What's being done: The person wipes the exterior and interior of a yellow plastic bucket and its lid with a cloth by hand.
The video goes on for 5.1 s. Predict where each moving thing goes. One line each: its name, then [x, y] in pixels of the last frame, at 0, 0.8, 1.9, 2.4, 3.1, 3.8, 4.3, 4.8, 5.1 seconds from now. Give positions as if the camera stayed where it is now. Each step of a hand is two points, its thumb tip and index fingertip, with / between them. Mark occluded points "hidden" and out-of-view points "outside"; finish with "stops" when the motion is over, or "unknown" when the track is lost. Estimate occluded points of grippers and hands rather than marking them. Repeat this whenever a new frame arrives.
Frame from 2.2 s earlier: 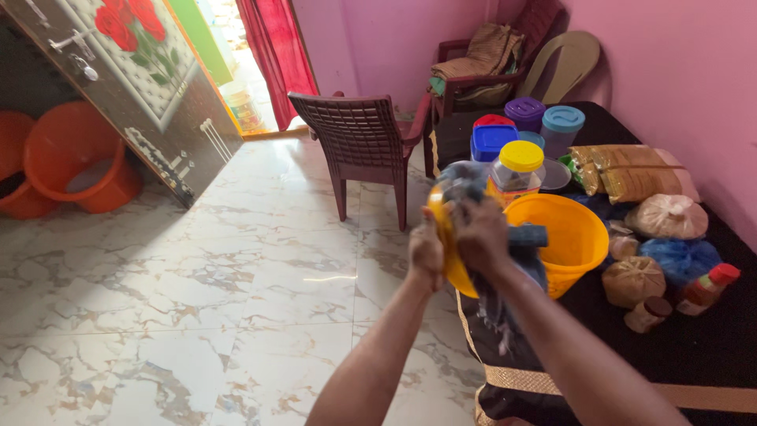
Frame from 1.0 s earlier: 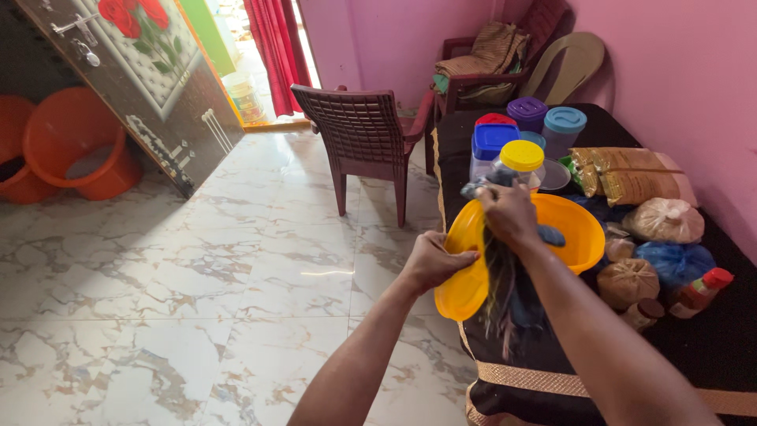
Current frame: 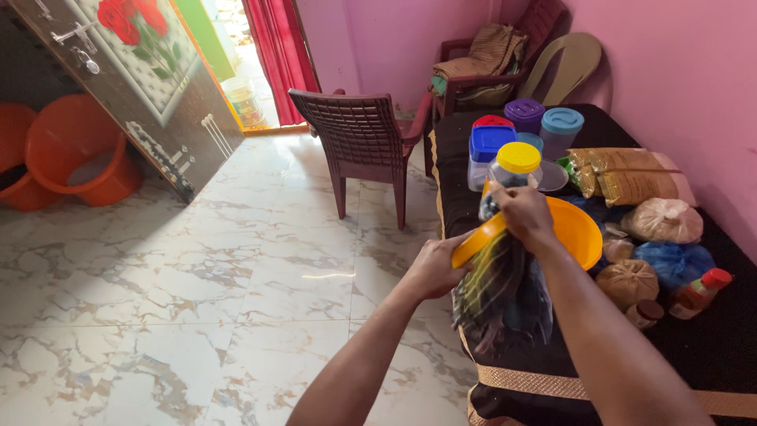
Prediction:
yellow plastic bucket lid: [479, 244] [477, 239] [422, 185] [427, 209] [427, 208] [427, 213] [436, 241] [451, 251] [430, 227]
dark checked cloth: [504, 282] [506, 290] [454, 220] [474, 256] [469, 239] [465, 275] [482, 275] [496, 274] [476, 304]
left hand: [470, 267]/[477, 228] [459, 260]/[466, 238] [397, 207]/[414, 201] [422, 213]/[432, 205] [428, 216]/[433, 209] [426, 222]/[429, 219] [434, 230]/[440, 226] [447, 237]/[450, 230] [421, 226]/[421, 216]
right hand: [486, 185]/[488, 206] [504, 173]/[497, 179] [422, 242]/[431, 217] [438, 214]/[442, 189] [439, 238]/[442, 220] [430, 249]/[435, 229] [446, 225]/[447, 206] [477, 213]/[473, 201] [463, 248]/[458, 229]

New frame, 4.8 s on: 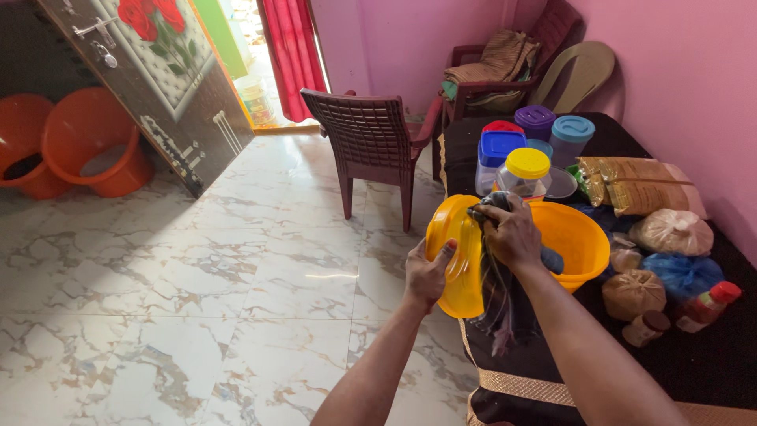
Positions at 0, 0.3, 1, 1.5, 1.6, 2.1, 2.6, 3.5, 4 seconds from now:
yellow plastic bucket lid: [457, 256] [436, 231] [454, 245] [428, 234] [439, 235] [460, 267] [463, 262] [419, 218] [416, 207]
dark checked cloth: [502, 279] [480, 310] [511, 250] [475, 307] [464, 267] [492, 301] [485, 298] [479, 330] [435, 328]
left hand: [453, 241]/[455, 234] [427, 230]/[427, 220] [432, 231]/[439, 225] [429, 232]/[421, 223] [448, 256]/[438, 233] [463, 285]/[459, 259] [453, 284]/[460, 250] [368, 224]/[369, 216] [386, 231]/[380, 228]
right hand: [483, 218]/[479, 205] [468, 252]/[464, 233] [495, 240]/[491, 224] [490, 244]/[480, 229] [466, 245]/[460, 225] [465, 234]/[466, 232] [462, 231]/[471, 231] [486, 234]/[466, 240] [423, 271]/[424, 260]

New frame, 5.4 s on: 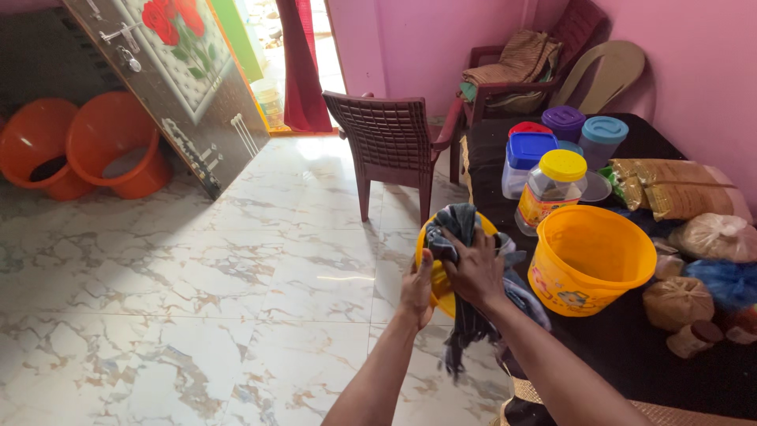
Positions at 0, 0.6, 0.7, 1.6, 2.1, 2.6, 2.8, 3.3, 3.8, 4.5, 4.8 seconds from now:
yellow plastic bucket lid: [438, 270] [447, 265] [444, 261] [449, 221] [443, 270] [425, 228] [450, 230] [585, 232] [733, 254] [746, 266] outside
dark checked cloth: [473, 275] [474, 275] [471, 277] [467, 257] [491, 254] [513, 295] [552, 289] outside outside outside outside
left hand: [424, 253]/[436, 244] [443, 248]/[448, 240] [441, 248]/[445, 239] [412, 238]/[422, 228] [424, 256]/[428, 237] [393, 241]/[385, 223] [419, 242]/[411, 222] [538, 237]/[535, 217] [674, 248]/[673, 228] [675, 255]/[679, 243] [695, 253]/[671, 236]
right hand: [441, 266]/[443, 234] [458, 251]/[454, 215] [457, 252]/[460, 214] [448, 299]/[439, 263] [497, 259]/[484, 223] [514, 281]/[500, 250] [549, 275]/[537, 241] outside outside outside outside

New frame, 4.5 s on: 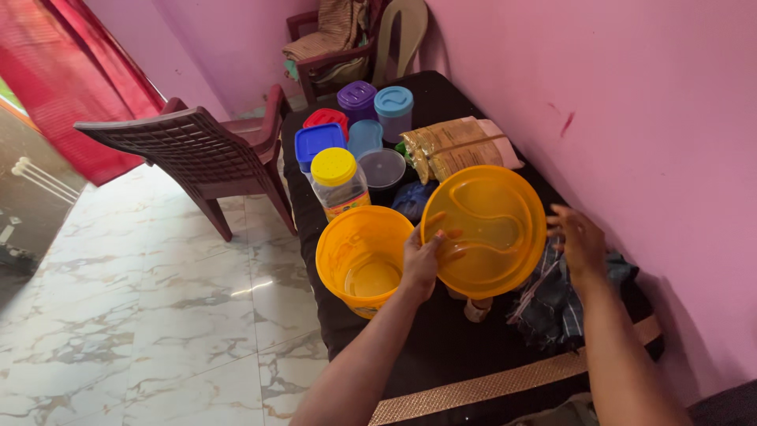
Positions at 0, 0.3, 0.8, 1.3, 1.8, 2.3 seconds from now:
yellow plastic bucket lid: [484, 231] [517, 213] [623, 204] [591, 275] stops
left hand: [439, 231]/[443, 215] [448, 227]/[434, 211] [443, 263]/[428, 238] [439, 286]/[428, 259] [433, 282]/[427, 260] [401, 258]/[394, 227]
right hand: [565, 213]/[555, 208] [561, 199]/[568, 186] [635, 224]/[657, 213] [554, 296]/[565, 273] [557, 248]/[550, 242] [459, 231]/[461, 211]

